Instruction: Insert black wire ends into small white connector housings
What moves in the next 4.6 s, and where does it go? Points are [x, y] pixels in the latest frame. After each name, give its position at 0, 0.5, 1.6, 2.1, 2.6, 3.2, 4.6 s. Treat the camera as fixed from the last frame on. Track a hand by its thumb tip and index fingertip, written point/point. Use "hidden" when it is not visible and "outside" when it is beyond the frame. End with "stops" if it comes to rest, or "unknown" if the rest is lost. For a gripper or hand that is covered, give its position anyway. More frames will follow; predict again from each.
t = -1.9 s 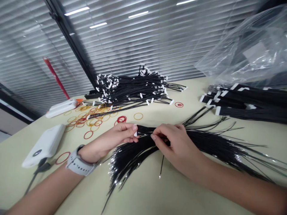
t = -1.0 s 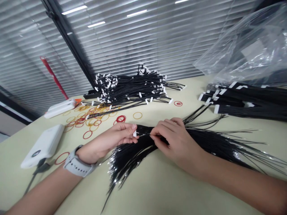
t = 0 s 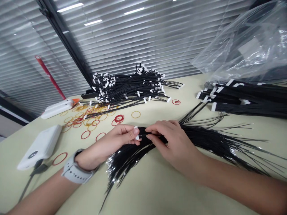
black wire harness with white connector: [142, 132] [143, 132] [144, 130] [142, 128] [142, 128] [144, 135] [148, 143]
left hand: [142, 130]/[141, 139] [142, 131]/[143, 140] [145, 130]/[148, 138] [140, 127]/[143, 128] [140, 127]/[143, 125] [142, 135]/[148, 132] [151, 147]/[153, 150]
right hand: [151, 134]/[147, 135] [150, 136]/[148, 128] [151, 133]/[148, 137] [155, 134]/[152, 137] [155, 130]/[153, 132] [154, 136]/[154, 141] [150, 149]/[155, 156]

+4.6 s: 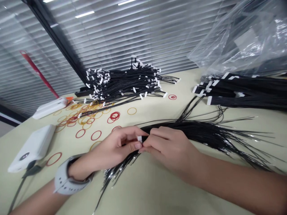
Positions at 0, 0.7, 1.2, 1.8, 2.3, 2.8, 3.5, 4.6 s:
black wire harness with white connector: [143, 139] [145, 104] hidden outside hidden hidden hidden hidden
black wire harness with white connector: hidden hidden hidden hidden [117, 105] [108, 108] [126, 78] [138, 132]
bundle of loose black wires with metal tips: [188, 130] [188, 130] [188, 130] [188, 130] [188, 130] [188, 130] [188, 130] [138, 158]
left hand: [145, 143]/[148, 146] [168, 145]/[161, 111] [183, 137]/[169, 113] [181, 138]/[168, 114] [179, 139]/[165, 126] [147, 118]/[143, 113] [88, 101]/[92, 102] [120, 125]/[120, 127]
right hand: [144, 145]/[150, 152] [146, 113]/[152, 118] unknown

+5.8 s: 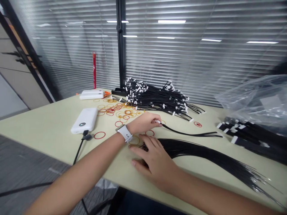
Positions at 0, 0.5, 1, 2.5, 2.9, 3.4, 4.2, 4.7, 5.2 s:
black wire harness with white connector: [187, 134] [187, 134] [189, 134] [184, 132] [180, 132] [181, 133] stops
bundle of loose black wires with metal tips: [197, 149] [197, 149] [200, 150] [220, 139] stops
left hand: [162, 124]/[161, 125] [163, 124]/[160, 126] [161, 126]/[160, 128] [180, 136]/[179, 136] [175, 136]/[174, 136] [178, 137]/[177, 138] [180, 137]/[179, 138] [182, 139]/[181, 140] [182, 140]/[182, 141]
right hand: [134, 160]/[131, 147] [140, 155]/[138, 143] [159, 165]/[156, 145] [188, 148]/[187, 151] [189, 143]/[187, 146] [188, 143]/[189, 148] [191, 143]/[191, 148] stops

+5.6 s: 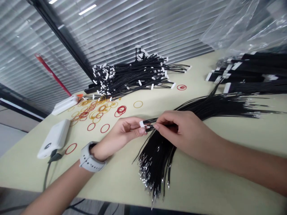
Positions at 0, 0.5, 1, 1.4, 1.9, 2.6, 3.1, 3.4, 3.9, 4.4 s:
black wire harness with white connector: [148, 122] [149, 123] [149, 123] [149, 123] [149, 126] [150, 127] [150, 127] [150, 127] [150, 129] [150, 131]
left hand: [148, 130]/[150, 129] [148, 131]/[150, 131] [148, 131]/[151, 130] [148, 131]/[150, 132] [149, 134]/[152, 133] [149, 135]/[154, 134] [149, 136]/[155, 133] [149, 136]/[153, 134] [150, 138]/[154, 135] [151, 139]/[154, 137]
right hand: [158, 125]/[160, 131] [157, 128]/[158, 133] [158, 129]/[159, 134] [157, 127]/[159, 134] [157, 127]/[159, 134] [161, 132]/[161, 138] [160, 132]/[161, 139] [159, 132]/[160, 138] [158, 131]/[158, 138] [158, 133]/[160, 142]

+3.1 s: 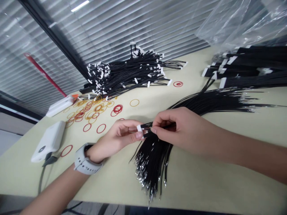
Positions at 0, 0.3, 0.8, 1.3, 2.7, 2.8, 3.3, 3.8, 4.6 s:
black wire harness with white connector: [145, 126] [145, 126] [146, 128] [146, 129] [146, 131] [146, 132] [146, 127] stops
left hand: [145, 135]/[151, 132] [145, 135]/[149, 132] [146, 137]/[150, 134] [147, 138]/[150, 136] [148, 141]/[151, 140] [148, 142]/[151, 142] [147, 136]/[149, 131] [145, 134]/[146, 134] [144, 134]/[147, 132]
right hand: [156, 130]/[157, 137] [155, 130]/[156, 137] [154, 130]/[154, 137] [154, 132]/[156, 141] [154, 132]/[156, 139] [153, 133]/[156, 140] [155, 128]/[157, 134] [156, 129]/[158, 133] [155, 125]/[159, 130]

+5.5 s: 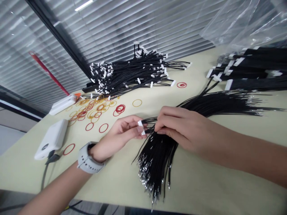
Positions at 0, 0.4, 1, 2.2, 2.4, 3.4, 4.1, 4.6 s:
black wire harness with white connector: [147, 124] [148, 126] [148, 126] [150, 128] [150, 129] [151, 135] [151, 138] [147, 117]
left hand: [145, 127]/[146, 125] [147, 131]/[149, 129] [149, 134]/[151, 130] [148, 136]/[153, 133] [149, 137]/[153, 135] [151, 140]/[154, 139] [154, 144]/[156, 145] [139, 121]/[140, 116]
right hand: [165, 129]/[159, 136] [159, 125]/[157, 132] [159, 129]/[156, 135] [161, 133]/[159, 139] [162, 134]/[161, 139] [160, 133]/[158, 141] [162, 137]/[161, 146] [164, 151]/[166, 155]

